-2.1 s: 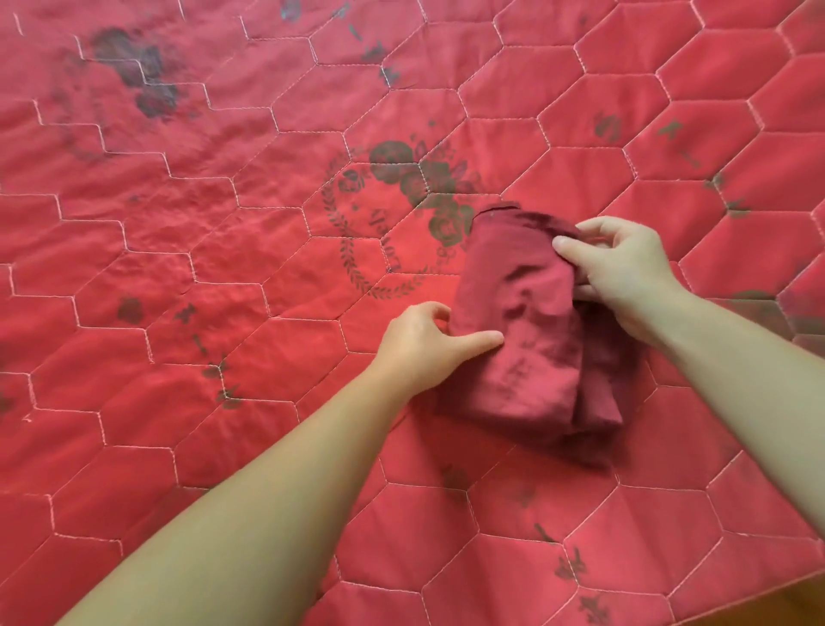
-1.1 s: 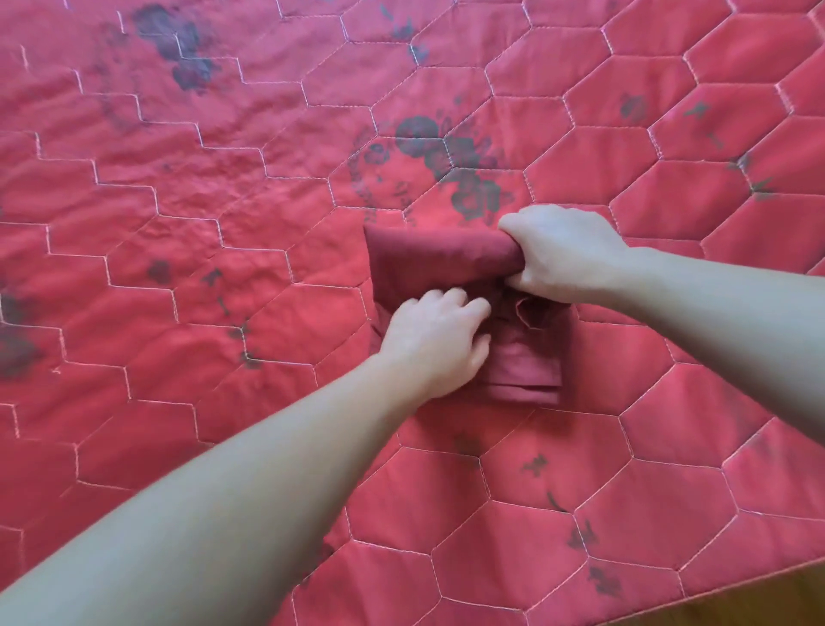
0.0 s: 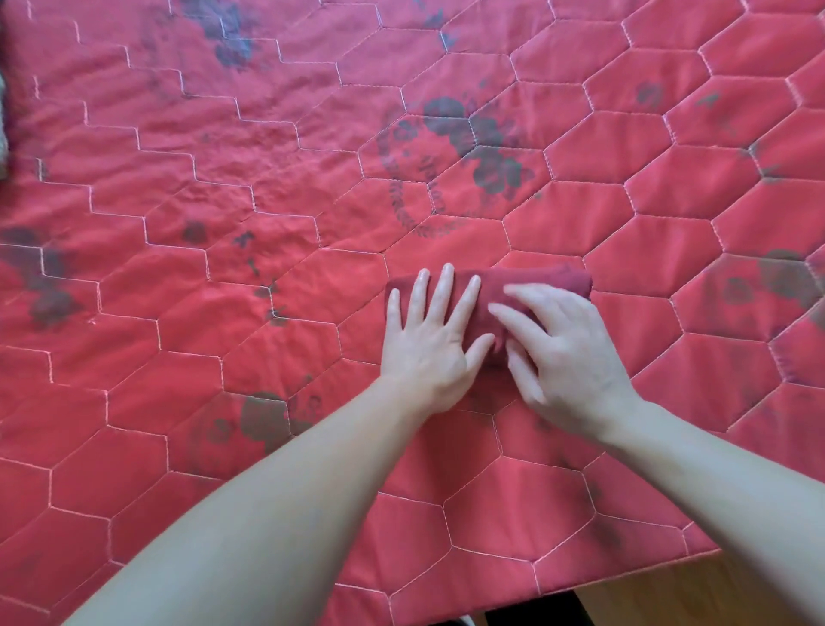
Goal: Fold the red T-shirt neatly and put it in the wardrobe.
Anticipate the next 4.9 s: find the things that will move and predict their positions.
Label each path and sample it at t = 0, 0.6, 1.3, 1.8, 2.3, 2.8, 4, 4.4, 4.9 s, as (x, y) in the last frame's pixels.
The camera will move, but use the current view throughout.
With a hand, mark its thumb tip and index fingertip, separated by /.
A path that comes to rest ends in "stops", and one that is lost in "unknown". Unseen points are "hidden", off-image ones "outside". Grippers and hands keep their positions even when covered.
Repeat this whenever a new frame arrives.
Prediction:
dark red T-shirt: (490, 310) (484, 315) (469, 297) hidden hidden hidden hidden hidden hidden
left hand: (485, 332)/(473, 275) (434, 328)/(385, 292) (394, 270)/(395, 270) unknown
right hand: (510, 337)/(497, 303) (541, 315)/(571, 280) (525, 258)/(506, 268) unknown

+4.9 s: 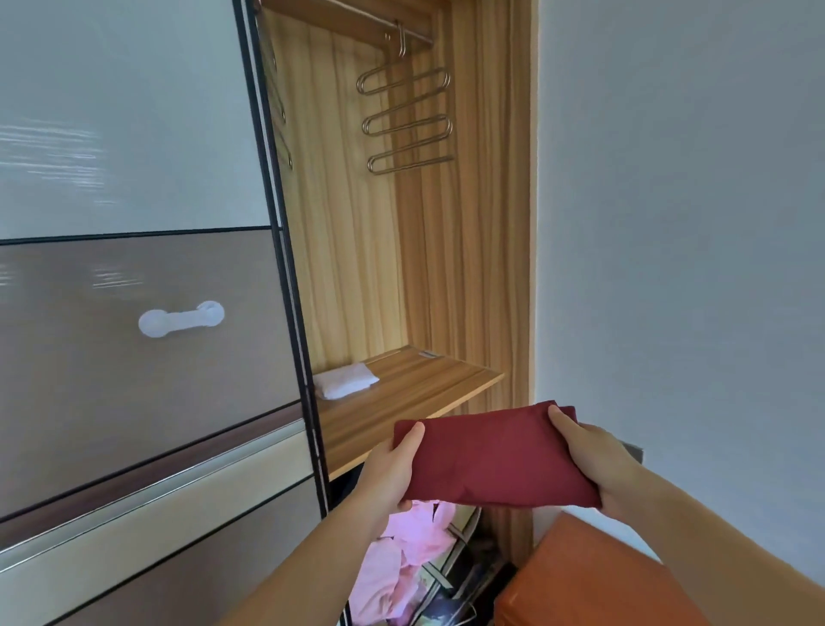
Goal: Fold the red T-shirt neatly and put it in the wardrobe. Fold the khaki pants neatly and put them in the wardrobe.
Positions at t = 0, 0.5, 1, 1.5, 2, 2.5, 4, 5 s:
dark red T-shirt: (494, 458) (441, 376) (408, 369) (383, 380) (361, 382) (367, 374) (363, 382) hidden
left hand: (418, 424)/(425, 442) (396, 385)/(400, 395) (369, 381)/(371, 389) (355, 399)/(358, 392) (338, 399)/(339, 391) (348, 389)/(332, 378) (544, 497)/(560, 475) unknown
right hand: (548, 405)/(537, 431) (472, 359)/(472, 379) (431, 372)/(426, 376) (406, 383)/(399, 384) (380, 381)/(379, 379) (384, 370)/(387, 360) (614, 532)/(640, 506) unknown

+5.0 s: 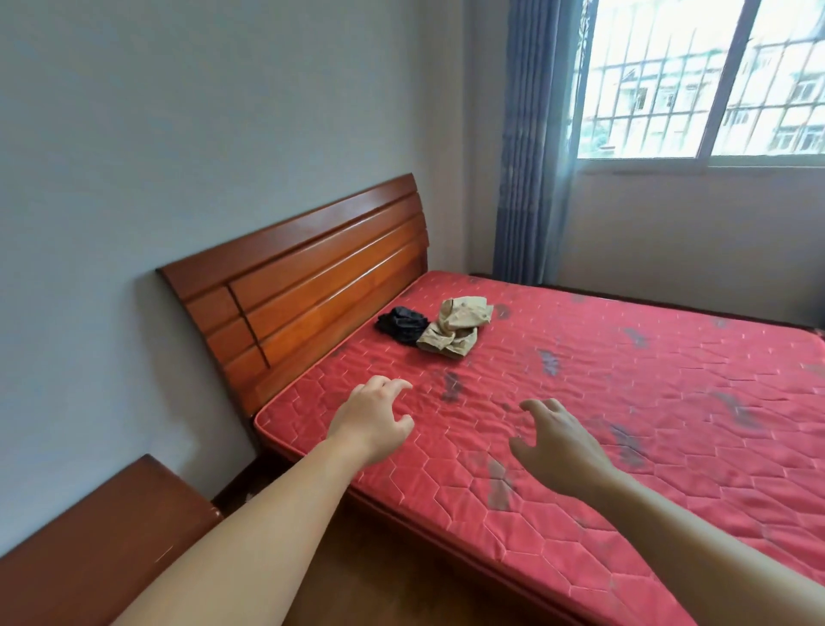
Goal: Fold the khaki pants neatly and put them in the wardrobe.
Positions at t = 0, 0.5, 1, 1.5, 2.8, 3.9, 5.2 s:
khaki pants: (456, 325) (456, 325) (456, 325) (456, 325) (457, 341) (526, 280) (625, 314)
left hand: (408, 411)/(411, 380) (370, 361)/(375, 339) (394, 312)/(398, 300) (413, 304)/(417, 298) (436, 370)/(435, 352) (492, 228)/(500, 223) (563, 265)/(564, 265)
right hand: (509, 433)/(516, 399) (453, 368)/(461, 344) (447, 318)/(455, 304) (455, 303)/(462, 297) (453, 369)/(454, 373) (582, 243)/(571, 246) (731, 249)/(729, 252)

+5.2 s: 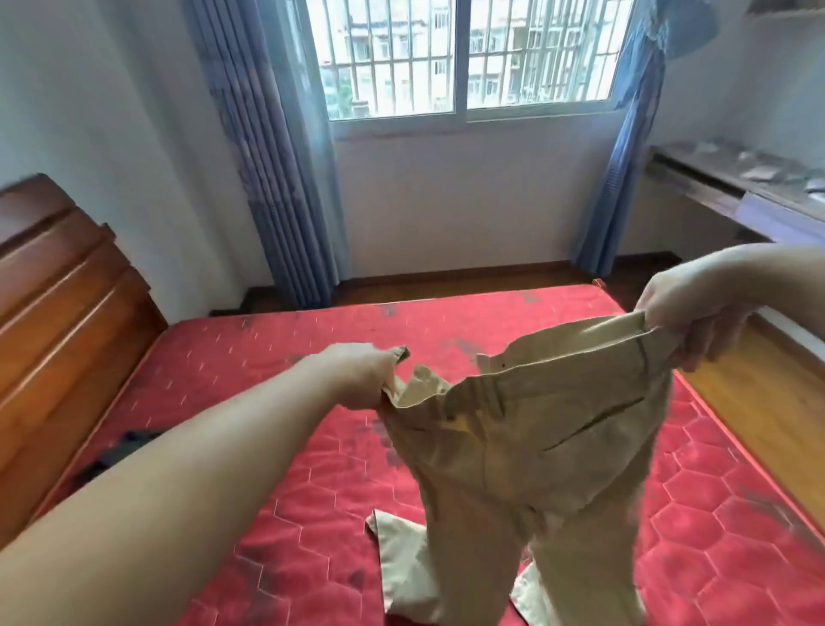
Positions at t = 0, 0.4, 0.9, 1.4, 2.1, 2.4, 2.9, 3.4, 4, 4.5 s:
khaki pants: (528, 478) (494, 332) (469, 104) (465, 508) (470, 575) (477, 594) (482, 607) (480, 562) (480, 565) (478, 520)
left hand: (385, 405)/(385, 392) (404, 241)/(413, 238) outside (380, 594)/(399, 563) outside outside outside (483, 605)/(483, 577) (455, 600)/(445, 569) (504, 502)/(497, 475)
right hand: (678, 330)/(671, 333) (541, 243)/(519, 235) (676, 2)/outside (561, 579)/(541, 570) outside outside outside (512, 589)/(510, 564) (500, 608)/(499, 581) (515, 487)/(512, 467)

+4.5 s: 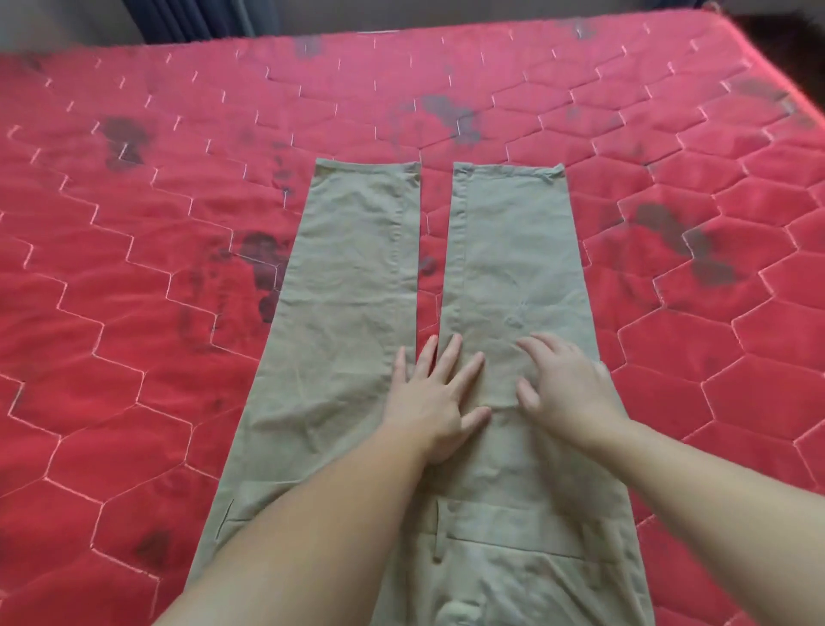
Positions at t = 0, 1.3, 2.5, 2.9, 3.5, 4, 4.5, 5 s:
khaki pants: (432, 432) (434, 510) (418, 616) (416, 624) (399, 507) (362, 476) (373, 524) outside
left hand: (490, 402)/(482, 347) (467, 396)/(463, 387) outside outside (299, 463)/(302, 405) (291, 462)/(299, 407) (290, 462)/(297, 411) (213, 502)/(220, 489)
right hand: (517, 375)/(514, 333) (553, 460)/(554, 432) outside outside/(524, 605) (366, 445)/(373, 389) (368, 246)/(374, 245) (307, 386)/(304, 381) (329, 568)/(288, 601)

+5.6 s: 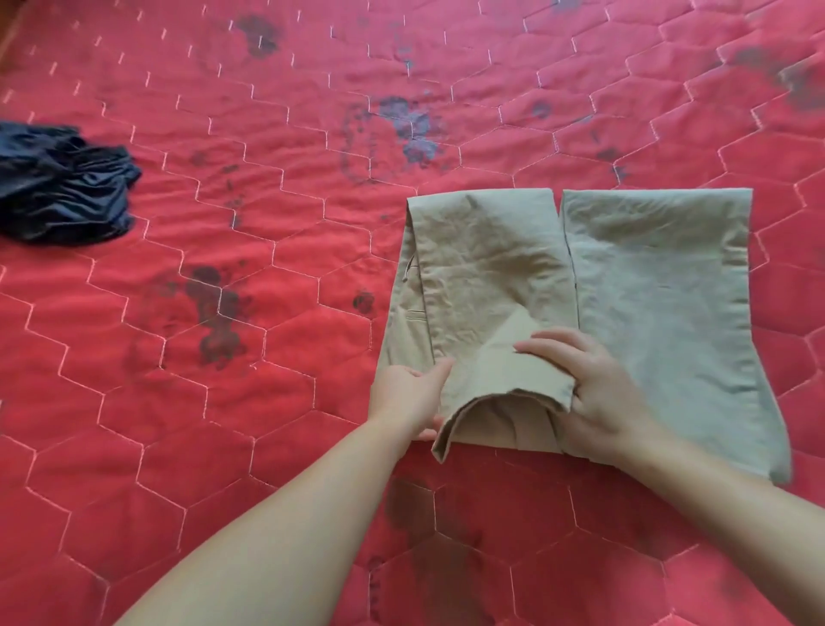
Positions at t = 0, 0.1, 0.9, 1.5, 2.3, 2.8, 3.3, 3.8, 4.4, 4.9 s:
left hand: (454, 360)/(441, 388) (462, 364)/(447, 406) (451, 352)/(469, 352) (441, 222)/(429, 245) (437, 231)/(405, 197) (558, 391)/(560, 371) (627, 461)/(618, 443) (607, 467)/(617, 456) (649, 480)/(647, 467) (635, 464)/(646, 446)
right hand: (520, 379)/(514, 349) (527, 372)/(518, 340) (544, 281)/(532, 297) (509, 252)/(506, 253) (505, 359)/(499, 353) (592, 377)/(596, 356) (701, 444)/(748, 411) (734, 451)/(762, 456) (749, 442)/(787, 488) (751, 449)/(782, 466)

